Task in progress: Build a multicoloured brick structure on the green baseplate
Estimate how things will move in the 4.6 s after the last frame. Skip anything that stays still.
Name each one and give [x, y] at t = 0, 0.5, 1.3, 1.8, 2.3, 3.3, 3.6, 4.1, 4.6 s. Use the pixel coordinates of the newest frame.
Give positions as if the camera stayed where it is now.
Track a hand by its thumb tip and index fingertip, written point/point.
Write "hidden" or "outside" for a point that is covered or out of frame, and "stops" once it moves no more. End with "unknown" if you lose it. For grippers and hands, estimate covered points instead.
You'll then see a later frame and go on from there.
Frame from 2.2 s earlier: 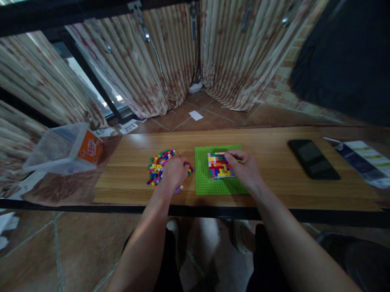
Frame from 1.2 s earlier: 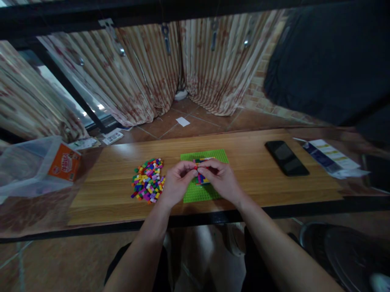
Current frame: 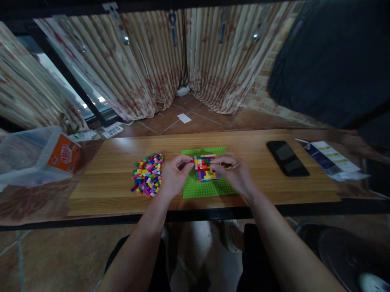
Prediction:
small red brick: [192, 161] [192, 164] [199, 168] [200, 167] [201, 165] hidden hidden hidden hidden
small lavender brick: hidden hidden hidden hidden hidden [189, 165] [195, 167] stops
left hand: [194, 165]/[194, 164] [193, 167]/[194, 166] [198, 171]/[199, 169] [198, 171]/[200, 169] [200, 171]/[201, 160] [190, 167]/[193, 162] [192, 170]/[198, 167] [192, 173]/[201, 169] [193, 173]/[202, 169]
right hand: [210, 165]/[210, 166] [208, 166]/[208, 166] [206, 165]/[213, 165] [207, 166]/[212, 165] [204, 168]/[200, 167] [210, 162]/[205, 162] [201, 167]/[197, 168] [202, 166]/[200, 167] [201, 163]/[200, 163]

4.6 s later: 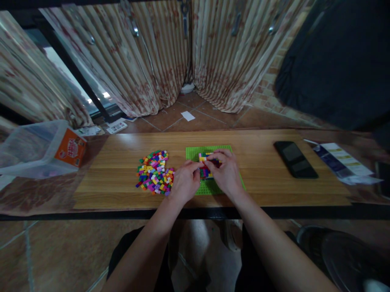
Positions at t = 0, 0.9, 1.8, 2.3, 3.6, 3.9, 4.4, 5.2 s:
left hand: [198, 171]/[207, 167] [202, 166]/[205, 162] [200, 164]/[202, 160] [200, 164]/[202, 162] [200, 165]/[202, 164] [200, 165]/[202, 163] [179, 154]/[181, 156] [155, 156]/[155, 157]
right hand: [207, 161]/[206, 161] [211, 156]/[208, 159] [208, 162]/[206, 161] [207, 162]/[204, 161] [206, 163]/[203, 164] [206, 164]/[202, 165] [200, 168]/[197, 168] [168, 188]/[165, 190]

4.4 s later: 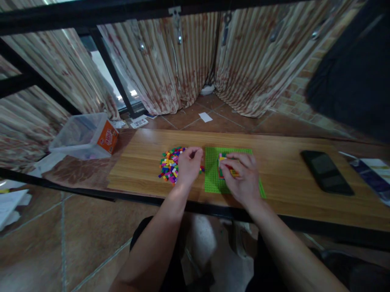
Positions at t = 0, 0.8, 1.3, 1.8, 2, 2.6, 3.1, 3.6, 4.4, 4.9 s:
left hand: [202, 151]/[204, 153] [181, 150]/[180, 151] [205, 162]/[206, 161] [218, 165]/[221, 165] [218, 164]/[221, 165] [218, 164]/[220, 165] [219, 165]/[221, 166] [219, 167]/[222, 167] [191, 161]/[195, 159] [203, 170]/[204, 170]
right hand: [222, 166]/[219, 165] [188, 181]/[185, 183] [224, 161]/[222, 162] [243, 161]/[238, 161] [241, 163]/[237, 163] [240, 164]/[236, 163] [239, 158]/[241, 156] [236, 160]/[238, 155] [240, 159]/[238, 156] [239, 158]/[238, 155]

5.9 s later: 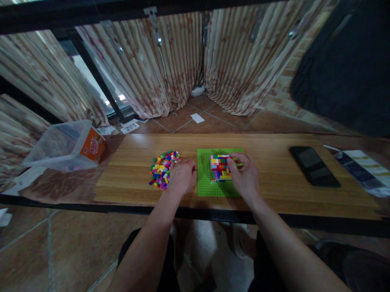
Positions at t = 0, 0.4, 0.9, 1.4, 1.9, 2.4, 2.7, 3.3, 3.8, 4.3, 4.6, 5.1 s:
magenta brick: hidden hidden hidden hidden hidden [171, 156] [205, 165] [219, 170] [231, 167] [239, 165] [235, 166] [233, 169]
light pink brick: hidden hidden hidden hidden hidden hidden [202, 164] [216, 170] [213, 167] stops
left hand: [193, 170]/[195, 171] [171, 163]/[175, 162] [164, 164]/[165, 160] [164, 164]/[163, 160] [165, 164]/[166, 158] [174, 159]/[173, 159] [202, 164]/[201, 163] [222, 167]/[219, 168] [218, 162]/[214, 165] stops
right hand: [229, 159]/[228, 157] [230, 160]/[227, 158] [229, 160]/[227, 159] [229, 161]/[227, 159] [229, 161]/[226, 160] [232, 158]/[229, 156] [216, 165]/[213, 162] [216, 170]/[216, 170] [228, 166]/[227, 160] [240, 166]/[238, 166] [236, 167]/[235, 166] [234, 172]/[234, 172]

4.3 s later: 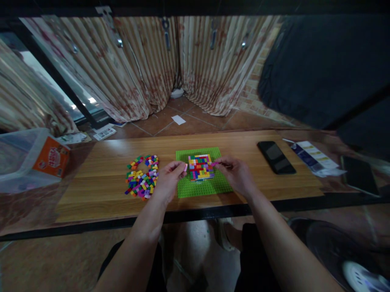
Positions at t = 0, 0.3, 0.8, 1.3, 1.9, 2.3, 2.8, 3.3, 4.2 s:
right hand: [215, 165]/[214, 165] [212, 166]/[212, 165] [210, 171]/[211, 171] [208, 173]/[208, 168] [207, 172]/[208, 167] [209, 169]/[209, 165] [208, 167]/[207, 165] [213, 164]/[210, 163] [210, 170]/[208, 162]

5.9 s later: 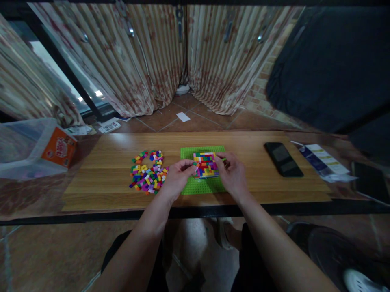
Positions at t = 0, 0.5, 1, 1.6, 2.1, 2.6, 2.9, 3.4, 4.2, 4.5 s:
small green brick: hidden [197, 164] [205, 160] [204, 161] [201, 161] [218, 155] [220, 161] stops
right hand: [216, 158]/[214, 157] [202, 166]/[197, 162] [209, 163]/[203, 158] [205, 164]/[203, 162] [202, 167]/[199, 164] [218, 156]/[214, 155] [221, 162]/[218, 162] [217, 164]/[216, 163] [219, 161]/[216, 162] [219, 161]/[216, 163]

